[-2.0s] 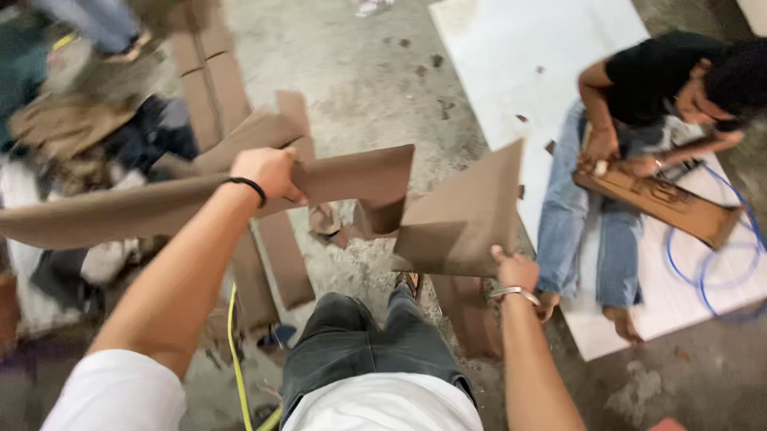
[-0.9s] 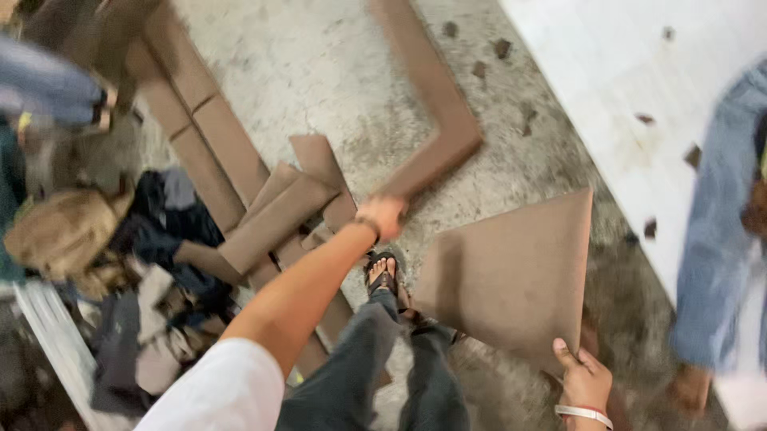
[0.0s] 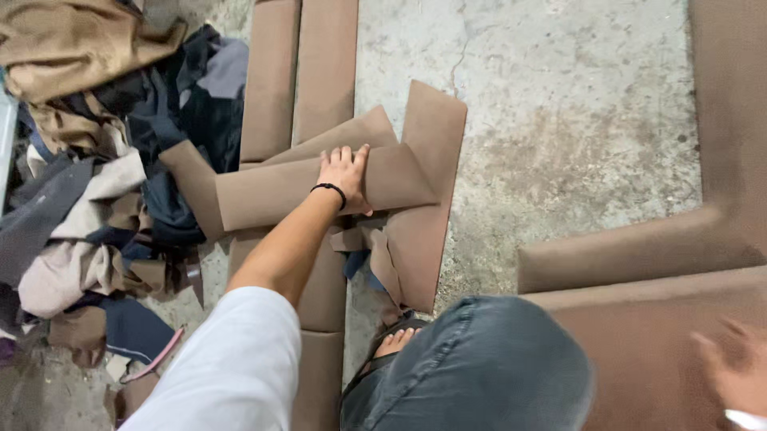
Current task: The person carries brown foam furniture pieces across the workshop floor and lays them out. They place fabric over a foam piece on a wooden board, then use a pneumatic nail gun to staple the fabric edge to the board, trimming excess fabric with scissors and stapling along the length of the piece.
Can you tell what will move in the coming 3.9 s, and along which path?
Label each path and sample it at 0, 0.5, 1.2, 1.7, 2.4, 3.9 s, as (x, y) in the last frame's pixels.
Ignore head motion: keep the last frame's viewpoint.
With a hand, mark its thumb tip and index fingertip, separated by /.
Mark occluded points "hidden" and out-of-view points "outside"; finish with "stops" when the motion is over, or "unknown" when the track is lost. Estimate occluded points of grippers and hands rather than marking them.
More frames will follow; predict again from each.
medium L-shaped brown padded panel: (318, 146) (318, 146) (306, 115) outside (635, 44) (638, 79)
short straight brown padded panel: (321, 188) (321, 250) stops
left hand: (366, 214)/(364, 149) (388, 217)/(381, 200) (398, 149)/(402, 151) (387, 110)/(390, 102) unknown
right hand: (646, 312)/(664, 289) (544, 288)/(543, 272) (534, 286)/(533, 263) (673, 219)/outside (606, 237)/(614, 236) (551, 233)/(595, 216)

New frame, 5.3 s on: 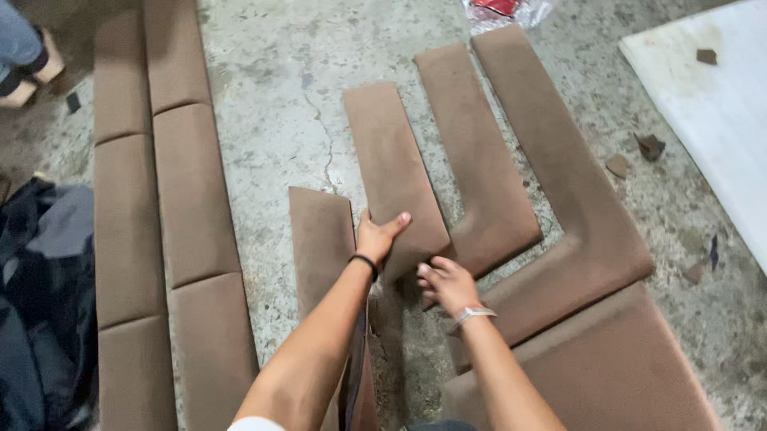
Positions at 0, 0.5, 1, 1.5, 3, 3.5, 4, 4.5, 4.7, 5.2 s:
short straight brown padded panel: (393, 174) (393, 143) (405, 155) (405, 155) (405, 155) (405, 155) (405, 155) hidden hidden hidden
brown and dark fabric scrap: (357, 371) (357, 371) (357, 371) (357, 371) outside hidden hidden hidden hidden hidden
left hand: (407, 213)/(380, 204) (407, 186)/(370, 172) (447, 402)/(513, 395) (440, 374)/(493, 362) outside unknown
right hand: (426, 265)/(427, 265) (562, 429)/outside outside outside outside unknown

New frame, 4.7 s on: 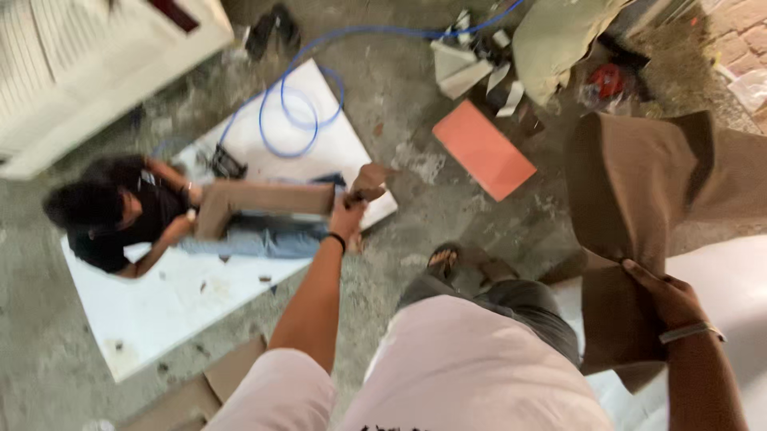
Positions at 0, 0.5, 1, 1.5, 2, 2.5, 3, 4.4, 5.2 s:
brown and dark fabric scrap: (367, 183) (496, 103) hidden hidden hidden hidden hidden hidden hidden
L-shaped brown fabric piece: (641, 180) outside outside outside outside outside outside outside outside
left hand: (371, 189)/(361, 186) (621, 124)/(618, 124) outside outside outside outside outside outside outside
right hand: (629, 263)/(636, 281) outside outside outside outside outside outside outside outside

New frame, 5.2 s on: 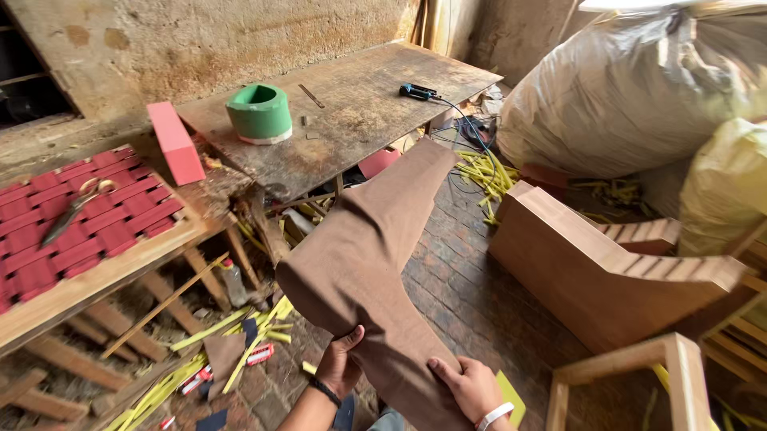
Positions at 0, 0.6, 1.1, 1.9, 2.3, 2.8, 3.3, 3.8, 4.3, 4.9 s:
L-shaped brown fabric piece: (360, 251) (389, 127) (391, 84) (350, 125) (357, 101) (362, 87) (359, 121) stops
L-shaped plywood board with yellow foam: hidden hidden hidden hidden (380, 145) (377, 128) stops
left hand: (360, 326)/(368, 318) (396, 163)/(398, 167) (391, 107)/(392, 116) (368, 186)/(369, 195) (347, 138)/(349, 141) (347, 121)/(346, 125) (362, 184)/(358, 190) (338, 156)/(333, 165) (318, 139)/(318, 140) (338, 158)/(336, 167)
right hand: (432, 359)/(448, 377) (441, 165)/(451, 183) (427, 112)/(435, 128) (393, 164)/(396, 173) (381, 134)/(381, 143) (373, 103)/(365, 111) (386, 162)/(384, 163) (366, 116)/(365, 116) (343, 106)/(341, 108) (343, 127)/(332, 121)

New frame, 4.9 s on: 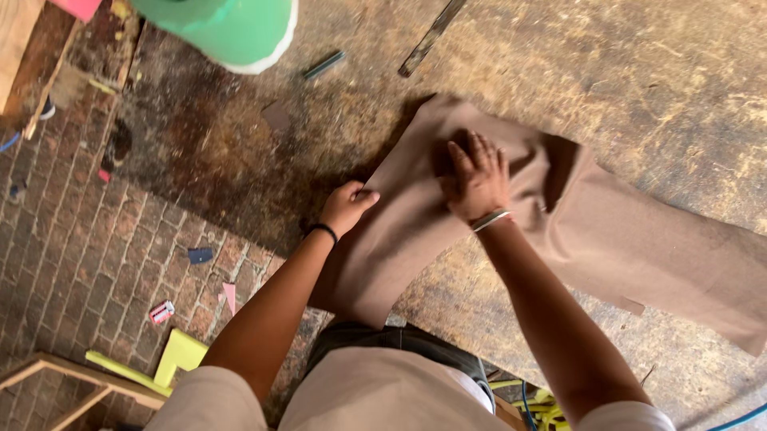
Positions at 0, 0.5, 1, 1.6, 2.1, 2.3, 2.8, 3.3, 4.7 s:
L-shaped brown fabric piece: (509, 186) (510, 193) (510, 191) (500, 190) (515, 200) (504, 198) (519, 211) (493, 208) (472, 178)
left hand: (377, 195)/(368, 195) (338, 268)/(332, 263) (418, 270)/(425, 235) (501, 169)/(489, 132) (483, 160)/(467, 123) (492, 164)/(478, 129) (538, 160)/(528, 154) (475, 167)/(471, 138) (307, 283)/(300, 282)
right hand: (449, 178)/(460, 141) (356, 276)/(366, 237) (508, 293)/(531, 281) (766, 253)/(762, 263) outside outside (753, 316)/(761, 323) (568, 236)/(605, 208) (422, 175)/(432, 134)

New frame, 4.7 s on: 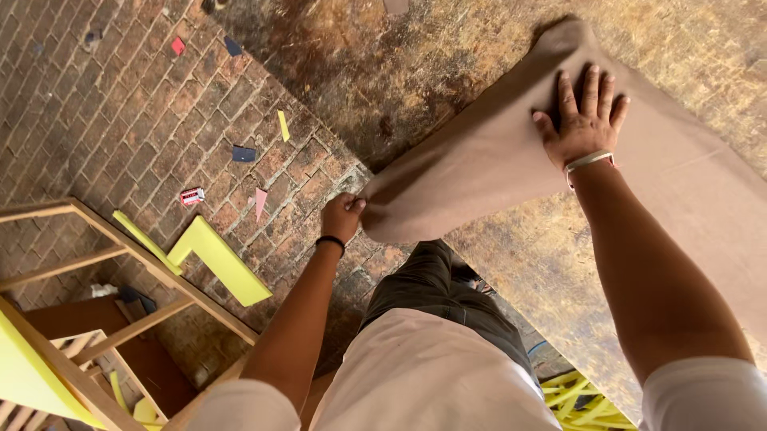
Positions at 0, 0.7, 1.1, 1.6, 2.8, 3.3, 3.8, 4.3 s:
L-shaped brown fabric piece: (587, 138) (644, 120) (720, 70) (742, 165) (612, 185) (616, 174) (606, 176) (606, 176)
L-shaped plywood board with yellow foam: hidden hidden hidden (749, 236) (655, 238) stops
blue pneumatic staple gun: outside outside outside outside outside outside outside (644, 350)
left hand: (363, 201)/(355, 200) (405, 176)/(399, 170) (407, 127)/(418, 119) (474, 0)/outside (562, 278)/(607, 236) (555, 290)/(611, 245) (547, 269)/(593, 242) (557, 268)/(595, 244)
right hand: (536, 117)/(564, 75) (695, 162)/(738, 124) outside outside (542, 298)/(531, 306) (581, 274)/(572, 269) outside (620, 362)/(631, 346)

